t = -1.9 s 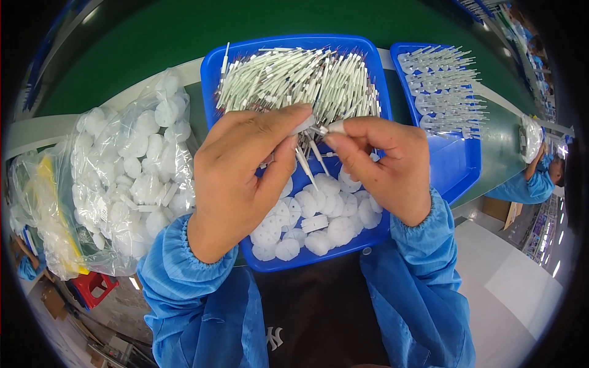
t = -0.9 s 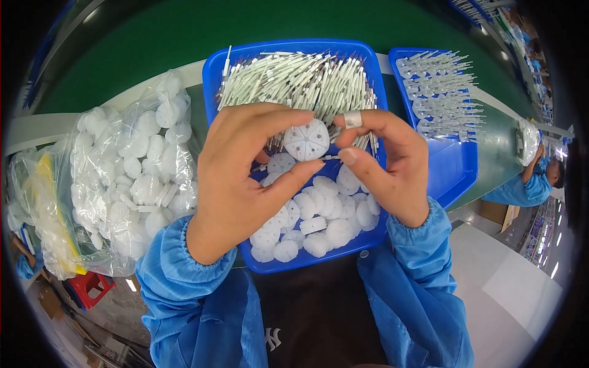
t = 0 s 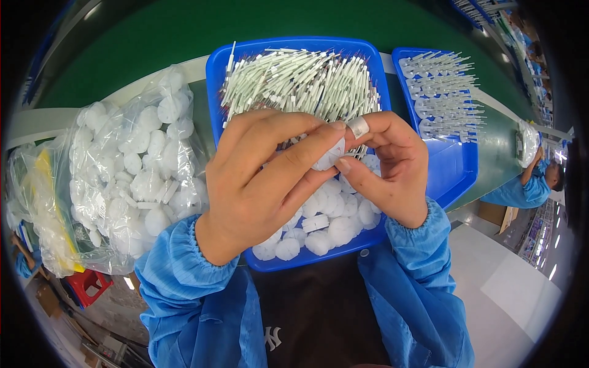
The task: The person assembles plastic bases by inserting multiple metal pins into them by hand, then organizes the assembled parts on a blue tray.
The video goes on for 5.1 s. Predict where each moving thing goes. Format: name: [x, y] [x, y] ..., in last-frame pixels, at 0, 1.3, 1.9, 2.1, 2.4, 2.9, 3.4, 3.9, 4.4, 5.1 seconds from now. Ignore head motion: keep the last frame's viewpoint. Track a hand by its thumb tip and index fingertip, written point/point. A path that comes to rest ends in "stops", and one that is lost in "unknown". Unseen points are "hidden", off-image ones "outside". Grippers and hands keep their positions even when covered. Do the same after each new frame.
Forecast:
white round plastic base: [329, 154] [307, 133] [306, 123] [305, 127] [306, 130] [312, 139] [322, 151] [326, 156] [326, 157] [335, 156]
white-sleeved metal pin: hidden [345, 150] [335, 139] [334, 137] [328, 132] [332, 139] hidden hidden hidden hidden
left hand: [317, 168]/[333, 130] [292, 151]/[313, 106] [291, 141]/[304, 111] [297, 144]/[307, 114] [296, 148]/[304, 120] [312, 163]/[310, 121] [314, 171]/[331, 129] [312, 170]/[335, 135] [292, 159]/[328, 117] [306, 164]/[315, 148]
right hand: [337, 168]/[345, 132] [336, 159]/[342, 140] [341, 150]/[344, 136] [330, 150]/[339, 133] [335, 145]/[345, 134] [340, 153]/[348, 134] [337, 158]/[342, 127] [337, 159]/[342, 143] [348, 168]/[346, 157] [347, 161]/[351, 152]

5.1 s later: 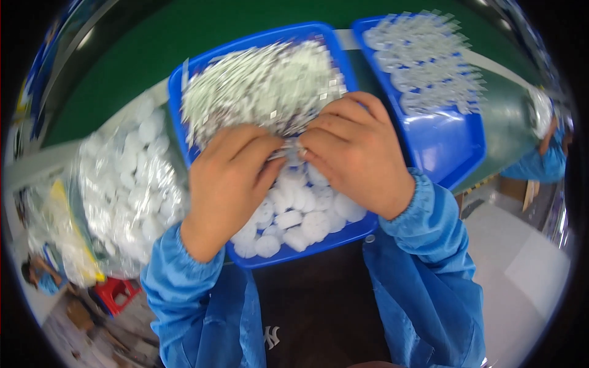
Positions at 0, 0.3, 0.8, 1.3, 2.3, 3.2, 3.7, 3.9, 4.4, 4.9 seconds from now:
white round plastic base: [292, 152] [451, 130] [456, 107] stops
white round plastic base: hidden [282, 182] [275, 177] [228, 115] [211, 112] [219, 111] [215, 121] [209, 128] [206, 114] [226, 114]
white-sleeved metal pin: hidden hidden hidden hidden [255, 119] [263, 116] [249, 124] [245, 130] [260, 124] [256, 113]
left hand: [271, 164]/[273, 147] [283, 192]/[285, 170] [266, 182]/[278, 169] [230, 130]/[223, 93] [215, 125]/[207, 90] [222, 130]/[216, 95] [218, 128]/[213, 92] [215, 129]/[215, 107] [210, 121]/[207, 89] [223, 127]/[219, 92]
right hand: [312, 154]/[311, 144] [449, 143]/[460, 138] [443, 126]/[452, 115] [309, 121]/[304, 117] [255, 129]/[250, 111] [258, 123]/[257, 104] [255, 133]/[253, 120] [251, 136]/[249, 128] [257, 135]/[255, 116] [257, 131]/[263, 117]

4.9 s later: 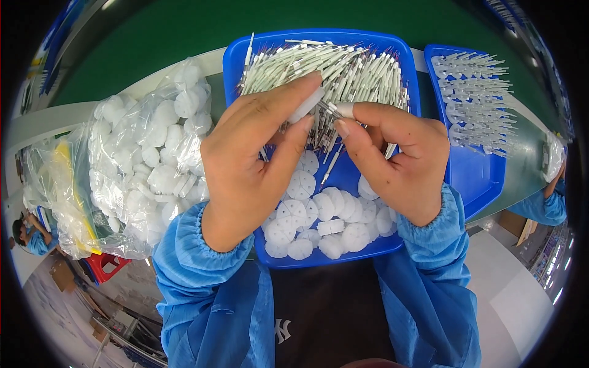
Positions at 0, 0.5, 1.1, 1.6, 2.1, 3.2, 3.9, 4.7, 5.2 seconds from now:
white round plastic base: [306, 105] [310, 118] [330, 131] [339, 137] [345, 142] [285, 104] [312, 120] [320, 133] [332, 148]
white-sleeved metal pin: [338, 113] [328, 110] hidden hidden hidden [319, 148] [341, 159] hidden hidden
white-sleeved metal pin: hidden hidden hidden hidden hidden hidden [354, 135] [340, 124] hidden
left hand: [297, 118]/[305, 78] [304, 138]/[313, 94] [324, 152]/[343, 107] [322, 152]/[349, 108] [321, 151]/[350, 117] [287, 113]/[299, 82] [308, 134]/[314, 100] [309, 150]/[324, 112] [331, 166]/[340, 121]
right hand: [335, 132]/[344, 119] [332, 123]/[345, 112] [349, 136]/[352, 111] [350, 137]/[355, 119] [357, 148]/[355, 119] [350, 177]/[343, 170] [355, 148]/[359, 128] [342, 137]/[352, 126] [349, 156]/[359, 120]

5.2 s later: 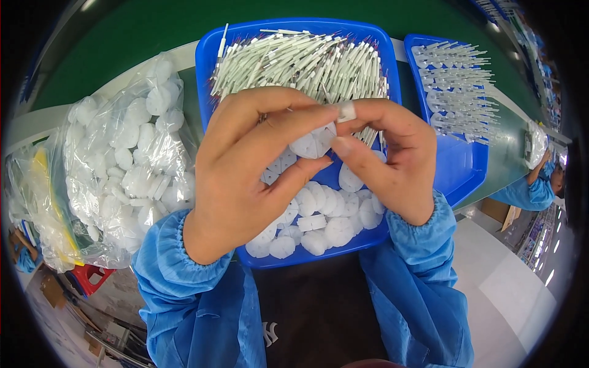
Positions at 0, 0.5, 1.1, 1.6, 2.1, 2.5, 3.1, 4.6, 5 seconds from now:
white round plastic base: [313, 138] [328, 146] [274, 118] [284, 108] [293, 113] [296, 114] [295, 127] [262, 124] [296, 118]
white-sleeved metal pin: hidden hidden [368, 124] [340, 114] [341, 133] [333, 130] [317, 120] hidden hidden
left hand: [312, 158]/[321, 109] [313, 157]/[335, 119] [288, 145]/[296, 89] [281, 124]/[300, 82] [289, 130]/[299, 92] [286, 129]/[299, 92] [296, 149]/[298, 107] [244, 98]/[277, 90] [286, 131]/[306, 90]
right hand: [331, 146]/[341, 108] [336, 151]/[347, 118] [367, 134]/[370, 116] [350, 116]/[362, 110] [333, 143]/[343, 122] [336, 142]/[342, 127] [318, 134]/[331, 127] [336, 154]/[327, 150] [342, 146]/[351, 126]

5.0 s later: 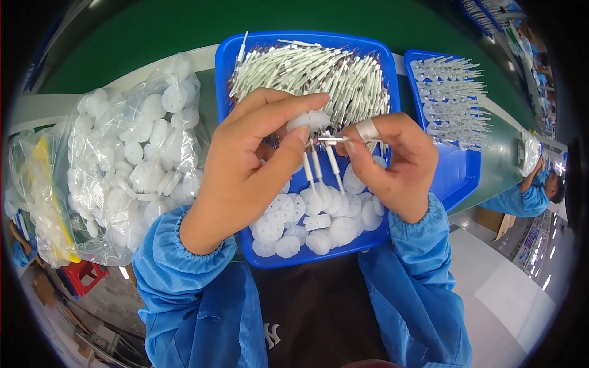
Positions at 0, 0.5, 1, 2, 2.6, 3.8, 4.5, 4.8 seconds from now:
white round plastic base: [308, 121] [306, 117] [319, 124] [329, 150] [336, 153] [304, 116] [309, 120] [312, 120]
white-sleeved metal pin: hidden hidden hidden hidden hidden [357, 132] [341, 137] [336, 127]
left hand: [299, 133]/[318, 97] [299, 129]/[315, 96] [306, 142]/[320, 112] [325, 166]/[340, 125] [323, 164]/[347, 133] [285, 136]/[306, 93] [294, 135]/[314, 102] [299, 139]/[313, 108]
right hand: [348, 149]/[357, 131] [343, 150]/[347, 132] [337, 138]/[348, 129] [333, 154]/[346, 120] [346, 158]/[352, 124] [376, 134]/[384, 123] [340, 149]/[344, 132] [336, 139]/[349, 133]

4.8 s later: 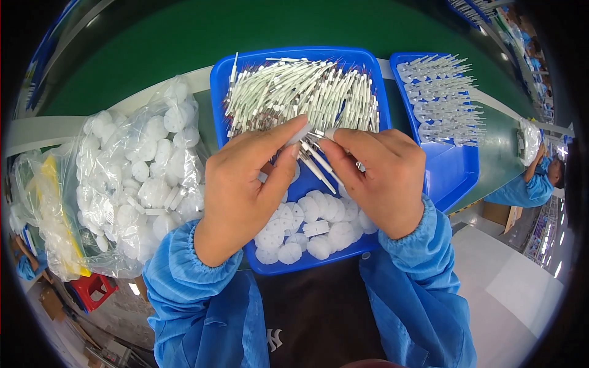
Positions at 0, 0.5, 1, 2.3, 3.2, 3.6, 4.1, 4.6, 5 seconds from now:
white round plastic base: [299, 133] [301, 139] [313, 154] [318, 175] [460, 151] stops
white round plastic base: hidden hidden hidden hidden hidden hidden [281, 164] [253, 63] [289, 92]
white-sleeved metal pin: [234, 69] [234, 69] [234, 69] [234, 69] [234, 69] [234, 69] [258, 72] [291, 77] [327, 110]
left hand: [291, 151]/[302, 121] [304, 156]/[301, 118] [305, 165]/[316, 135] [294, 179]/[313, 164] [301, 204]/[314, 184] [303, 203]/[306, 192] [269, 174]/[287, 144] [255, 74]/[252, 45] [290, 107]/[280, 71]
right hand: [327, 148]/[338, 142] [327, 151]/[333, 134] [318, 163]/[326, 123] [337, 179]/[338, 171] [448, 173]/[454, 168] [410, 173]/[417, 169] [244, 67]/[236, 64] [298, 89]/[299, 65] [327, 121]/[324, 97]

